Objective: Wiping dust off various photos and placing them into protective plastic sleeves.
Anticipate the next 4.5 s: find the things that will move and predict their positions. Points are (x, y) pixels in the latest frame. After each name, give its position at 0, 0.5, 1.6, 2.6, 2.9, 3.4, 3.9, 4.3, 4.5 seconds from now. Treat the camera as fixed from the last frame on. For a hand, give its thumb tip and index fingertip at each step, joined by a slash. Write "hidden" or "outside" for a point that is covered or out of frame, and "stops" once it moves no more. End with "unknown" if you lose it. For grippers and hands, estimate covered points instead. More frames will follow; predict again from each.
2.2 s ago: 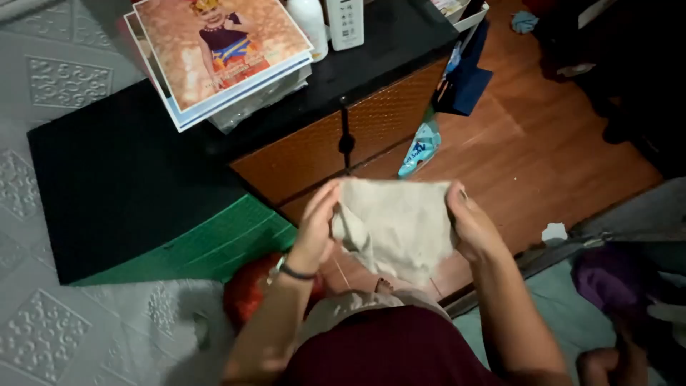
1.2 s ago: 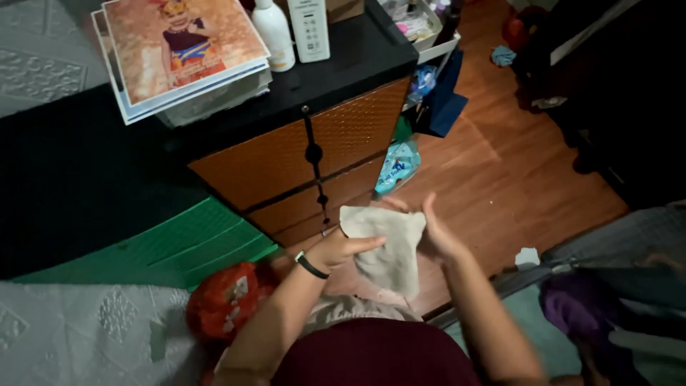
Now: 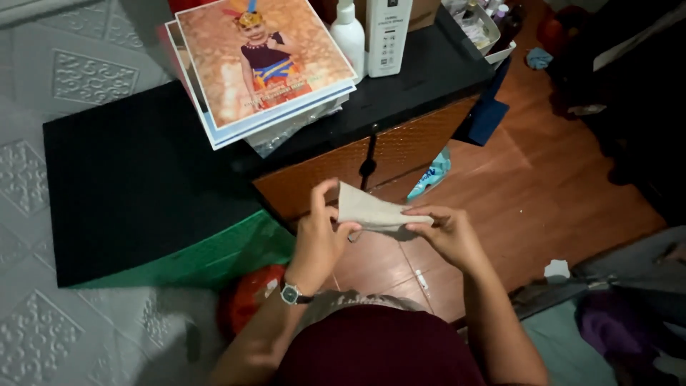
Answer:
beige cloth: (377, 212) (386, 231) (265, 158) (325, 139) (326, 128) (278, 204) (236, 206) (191, 195) (170, 203)
close-up photo of child in feather headdress: (265, 58) (265, 58) (220, 90) (280, 83) (292, 68) (295, 52) stops
clear plastic sleeve: hidden hidden (183, 91) (65, 101) (43, 105) (66, 139) (103, 131) (151, 168) (149, 175)
left hand: (359, 223)/(336, 188) (378, 196)/(374, 187) (184, 138)/(190, 119) (40, 141)/(39, 128) (0, 157)/outside outside (108, 173)/(116, 152) (159, 225)/(165, 211) (162, 233)/(169, 218)
right hand: (408, 228)/(406, 214) (395, 240)/(375, 213) (263, 154)/(256, 139) (308, 120)/(311, 130) (319, 107)/(320, 111) (268, 195)/(270, 200) (220, 205)/(224, 208) (181, 202)/(184, 188) (171, 207)/(166, 193)

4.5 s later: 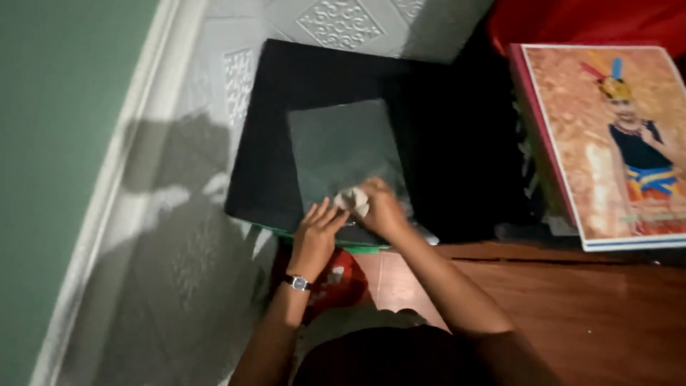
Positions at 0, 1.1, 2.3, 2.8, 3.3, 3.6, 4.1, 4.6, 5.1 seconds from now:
beige cloth: (353, 202) (305, 135) (437, 120) (368, 162) (300, 205) (385, 141) (397, 160) (394, 134) (472, 282)
clear plastic sleeve: (346, 164) (341, 179) (367, 98) (312, 143) (347, 197) (326, 194) (334, 186) (339, 187) (345, 197)
left hand: (330, 226)/(343, 215) (322, 251)/(334, 231) (344, 92)/(348, 87) (273, 209)/(256, 198) (293, 219)/(287, 211) (293, 208)/(283, 184) (299, 206)/(289, 179) (298, 198)/(292, 173) (360, 179)/(366, 152)
right hand: (351, 206)/(354, 191) (316, 137)/(312, 127) (429, 108)/(445, 103) (357, 155)/(365, 152) (309, 211)/(304, 193) (388, 144)/(389, 135) (396, 167)/(397, 159) (399, 141)/(400, 128) (467, 286)/(476, 258)

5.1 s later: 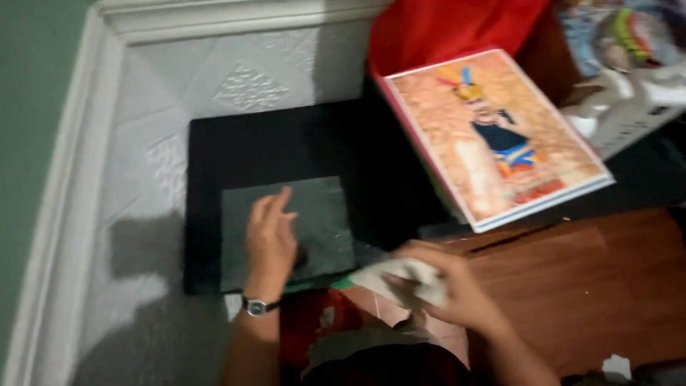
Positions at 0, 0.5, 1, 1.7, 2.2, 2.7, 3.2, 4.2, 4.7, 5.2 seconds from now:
beige cloth: (402, 282) (549, 294) (635, 188) (572, 201) (451, 219) (463, 211) (571, 121) (463, 213) (414, 219) (457, 230)
close-up photo of child in feather headdress: (496, 133) (496, 133) (478, 143) (482, 170) (477, 175) (484, 185) (459, 191) (466, 180) (474, 184) (465, 183)
left hand: (289, 216)/(287, 191) (516, 310)/(511, 298) (520, 232)/(519, 198) (485, 245)/(495, 240) (471, 254)/(472, 245) (474, 263)/(480, 252) (469, 268)/(490, 255) (432, 215)/(428, 204) (461, 239)/(438, 213) (425, 226)/(425, 213)
right hand: (400, 287)/(399, 259) (569, 309)/(572, 279) (632, 189)/(640, 181) (590, 217)/(597, 177) (489, 212)/(474, 186) (503, 215)/(502, 194) (596, 129)/(620, 102) (502, 239)/(512, 216) (454, 238)/(447, 216) (488, 240)/(483, 230)

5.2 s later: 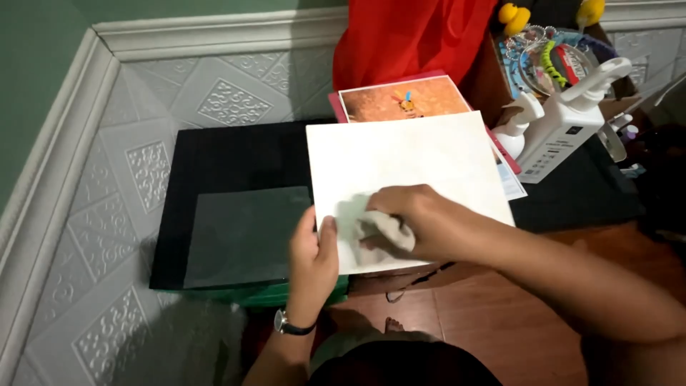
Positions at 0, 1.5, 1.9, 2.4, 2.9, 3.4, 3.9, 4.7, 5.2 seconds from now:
beige cloth: (384, 231) (578, 182) (578, 182) (578, 182) (578, 182) (578, 182) (578, 182) hidden hidden
close-up photo of child in feather headdress: (407, 191) (345, 353) (302, 322) (321, 299) (316, 304) (308, 298) (307, 314) (310, 284) (315, 277)
clear plastic sleeve: (249, 236) (249, 236) (249, 236) (250, 219) (238, 220) (218, 221) (198, 232) (204, 233) (213, 230)
left hand: (334, 220)/(342, 210) (305, 303)/(315, 292) (248, 299)/(236, 279) (263, 238)/(254, 223) (261, 243)/(256, 231) (233, 249)/(233, 248) (213, 253)/(210, 252) (217, 287)/(217, 277) (220, 285)/(221, 280)
right hand: (376, 232)/(373, 223) (526, 235)/(442, 285) (380, 273)/(365, 276) (387, 296)/(377, 294) (383, 296)/(376, 291) (369, 297)/(366, 285) (364, 304)/(360, 296) (363, 291)/(359, 288) (369, 288)/(364, 285)

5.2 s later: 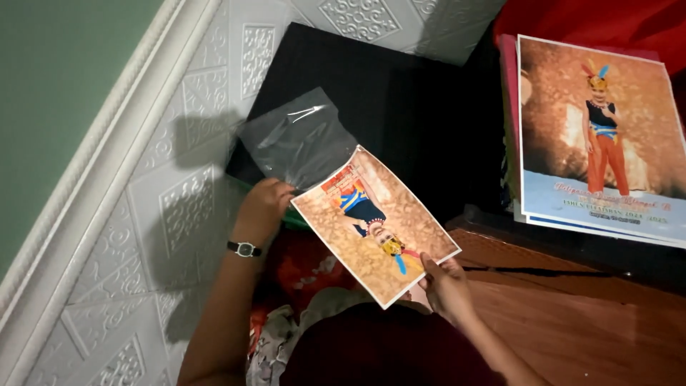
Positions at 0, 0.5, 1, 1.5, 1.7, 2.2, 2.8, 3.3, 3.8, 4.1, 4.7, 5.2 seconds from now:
close-up photo of child in feather headdress: (375, 224) (376, 222) (365, 221) (355, 214) (342, 203) (332, 207) (335, 196) (331, 201) (344, 222) (338, 218) (341, 211) (338, 212)
clear plastic sleeve: (299, 140) (303, 137) (301, 138) (301, 143) (296, 140) (298, 153) (306, 148) (301, 150) stops
left hand: (286, 197)/(288, 192) (304, 195)/(303, 196) (324, 209)/(328, 199) (363, 198)/(356, 170) (357, 197)/(352, 171) (292, 209)/(270, 199) (287, 195)/(285, 192) (273, 199)/(267, 193) (278, 204)/(269, 194) (298, 216)/(279, 202) (296, 200)/(295, 185) (283, 206)/(278, 203)
right hand: (425, 255)/(421, 250) (421, 255)/(415, 253) (408, 250)/(400, 247) (392, 243)/(382, 240) (382, 227)/(376, 223) (378, 229)/(367, 235) (380, 223)/(371, 226) (379, 224)/(370, 230) (397, 246)/(386, 250) (389, 240)/(380, 242) (384, 238)/(377, 234) (392, 236)/(382, 237)

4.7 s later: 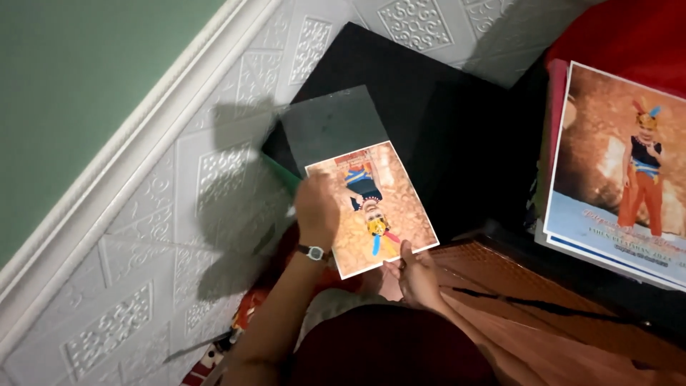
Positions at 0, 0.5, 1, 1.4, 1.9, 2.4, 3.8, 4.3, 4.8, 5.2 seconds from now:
close-up photo of child in feather headdress: (372, 208) (368, 208) (370, 209) (363, 196) (351, 180) (341, 148) (424, 183) stops
clear plastic sleeve: (341, 148) (338, 147) (338, 148) (340, 150) (343, 153) (343, 145) (430, 183) stops
full-length photo of child in orange trousers: (630, 164) (630, 164) (630, 164) (630, 164) (630, 164) (630, 164) (613, 181) (603, 167) (610, 163) (621, 141)
left hand: (326, 191)/(328, 176) (312, 195)/(308, 192) (313, 201)/(308, 207) (321, 212)/(318, 212) (317, 194)/(320, 202) (329, 201)/(333, 202) (631, 288)/(656, 261) (603, 271)/(611, 209) (617, 250)/(606, 225) (619, 193)/(649, 182)
right hand: (406, 242)/(399, 238) (414, 241)/(403, 241) (415, 240)/(404, 240) (400, 229)/(391, 240) (388, 211)/(378, 219) (385, 188)/(373, 190) outside outside outside outside

